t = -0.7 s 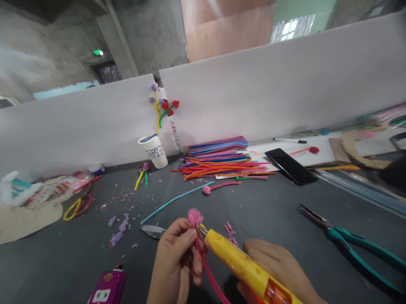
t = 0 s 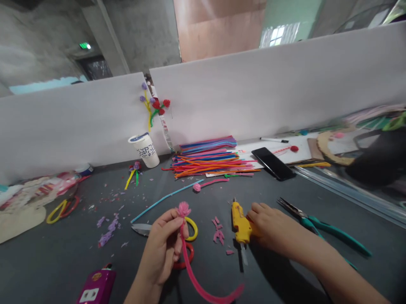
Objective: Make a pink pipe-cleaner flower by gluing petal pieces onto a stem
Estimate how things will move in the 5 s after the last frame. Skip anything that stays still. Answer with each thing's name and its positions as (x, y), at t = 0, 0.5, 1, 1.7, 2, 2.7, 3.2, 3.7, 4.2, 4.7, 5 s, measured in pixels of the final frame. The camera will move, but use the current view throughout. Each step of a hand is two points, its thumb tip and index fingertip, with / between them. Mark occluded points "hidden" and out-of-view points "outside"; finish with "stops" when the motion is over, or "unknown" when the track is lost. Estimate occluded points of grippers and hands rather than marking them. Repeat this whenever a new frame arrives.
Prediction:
pink pipe-cleaner flower with long stem: (184, 211) (192, 216) (203, 227) (198, 222) (201, 224) (212, 231) (214, 231) (213, 231) (206, 243) (219, 237) (214, 235)
yellow hot glue gun: (242, 226) (249, 210) stops
left hand: (185, 216)/(182, 223) (194, 222)/(193, 224) (207, 234)/(205, 235) (202, 230)/(200, 230) (206, 230)/(203, 229) (215, 236)/(210, 239) (216, 238)/(213, 239) (216, 239)/(217, 238) (211, 249)/(208, 248) (215, 239)/(215, 257) (215, 237)/(206, 250)
right hand: (259, 232)/(252, 226) (229, 253)/(223, 250) (216, 247)/(219, 233) (219, 243)/(220, 243) (223, 235)/(223, 244) (228, 231)/(228, 238) (226, 232)/(226, 237) (223, 232)/(224, 238) (233, 234)/(234, 243) (236, 236)/(227, 241) (228, 234)/(220, 238)

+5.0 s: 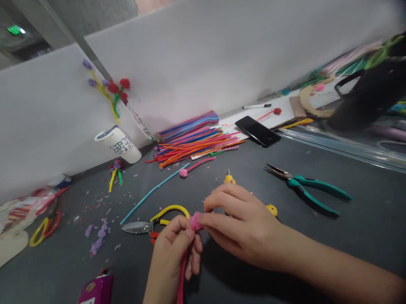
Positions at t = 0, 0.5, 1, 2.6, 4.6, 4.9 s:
pink pipe-cleaner flower with long stem: (196, 223) (196, 225) (196, 224) (191, 233) (183, 257) (186, 248)
small pink petal piece: hidden hidden hidden (201, 232) (196, 261) (196, 246)
left hand: (198, 224)/(192, 238) (201, 227)/(195, 243) (200, 227)/(196, 244) (186, 242)/(190, 242) (185, 268)/(187, 248) (187, 253)/(191, 241)
right hand: (207, 220)/(201, 226) (206, 227)/(203, 233) (203, 228)/(203, 233) (208, 236)/(205, 240) (212, 256)/(205, 265) (209, 242)/(201, 246)

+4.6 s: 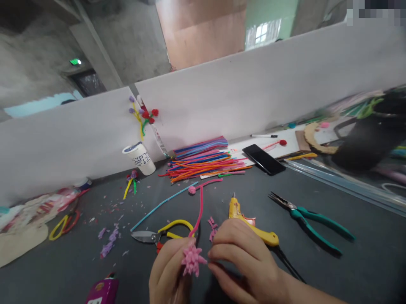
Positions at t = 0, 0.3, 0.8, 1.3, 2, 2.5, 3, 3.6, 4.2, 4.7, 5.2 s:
pink pipe-cleaner flower with long stem: (192, 259) (195, 252) (198, 248) (199, 247) (196, 244) (199, 243) (199, 244) (199, 234) (202, 235) stops
small pink petal piece: (203, 261) (204, 251) (206, 246) (206, 244) (204, 240) (207, 242) hidden hidden hidden hidden hidden
left hand: (192, 271)/(195, 254) (194, 259)/(199, 248) (194, 254)/(200, 248) (193, 252)/(201, 248) (194, 249)/(200, 247) (196, 248)/(202, 246) (196, 251)/(205, 249) (199, 243)/(201, 247) (206, 243)/(204, 251) (205, 244)/(201, 253) (205, 247)/(199, 254)
right hand: (216, 259)/(210, 264) (213, 249)/(207, 251) (211, 244)/(210, 252) (212, 243)/(209, 251) (214, 242)/(207, 244) (213, 241)/(210, 249) (213, 244)/(209, 254) (215, 243)/(207, 240) (209, 234)/(206, 241) (211, 240)/(204, 244) (210, 249)/(208, 251)

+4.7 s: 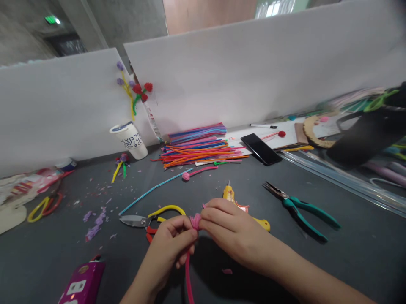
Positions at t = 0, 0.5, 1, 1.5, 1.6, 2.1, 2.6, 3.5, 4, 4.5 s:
pink pipe-cleaner flower with long stem: (195, 223) (195, 225) (194, 225) (184, 222) (186, 228) (191, 237) (192, 239) (190, 240) (191, 237) (194, 233)
left hand: (198, 230)/(193, 239) (198, 234)/(191, 240) (197, 236)/(191, 240) (180, 229)/(190, 232) (181, 236)/(193, 236) (181, 243)/(194, 244) (181, 246)/(192, 247) (183, 245)/(187, 247) (184, 243)/(189, 245) (188, 239)/(198, 242)
right hand: (206, 227)/(197, 231) (203, 235)/(200, 237) (203, 235)/(200, 236) (207, 223)/(207, 231) (204, 231)/(203, 237) (207, 232)/(205, 244) (208, 233)/(204, 248) (206, 235)/(202, 245) (208, 235)/(205, 244) (209, 234)/(209, 242)

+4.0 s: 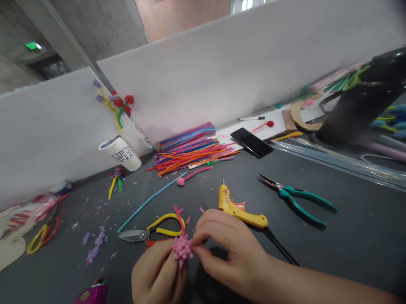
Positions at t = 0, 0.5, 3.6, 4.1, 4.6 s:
pink pipe-cleaner flower with long stem: (183, 248) (186, 244) (186, 291) (186, 291) (187, 276)
left hand: (177, 255)/(182, 257) (181, 250)/(191, 252) unknown
right hand: (198, 244)/(195, 255) (200, 242)/(199, 251) (200, 285)/(201, 302) (203, 290)/(201, 301) (195, 267)/(182, 260)

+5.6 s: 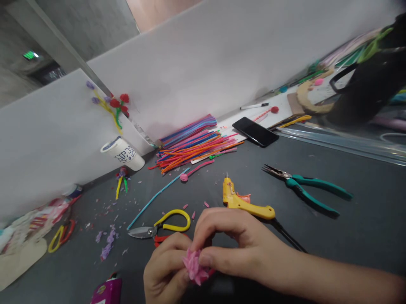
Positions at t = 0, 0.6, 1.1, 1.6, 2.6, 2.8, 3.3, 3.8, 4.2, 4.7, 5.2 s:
pink pipe-cleaner flower with long stem: (196, 266) (197, 265) (197, 261) (197, 258) (197, 256) (197, 256) (197, 255) (197, 245) (198, 242) (198, 236) (190, 223)
left hand: (191, 275)/(198, 279) (195, 274)/(205, 273) (195, 269)/(203, 274) (194, 268)/(202, 273) (195, 267)/(202, 271) (195, 265)/(203, 270) (196, 267)/(203, 269) (195, 252)/(202, 256) (197, 247)/(199, 254) (195, 239)/(198, 246) (190, 227)/(191, 237)
right hand: (194, 262)/(193, 263) (193, 257)/(197, 262) (192, 251)/(197, 261) (193, 250)/(198, 257) (194, 246)/(200, 255) (194, 246)/(199, 252) (194, 246)/(198, 253) (192, 230)/(199, 236) (193, 227)/(200, 232) (192, 219)/(200, 228) (201, 231)/(196, 228)

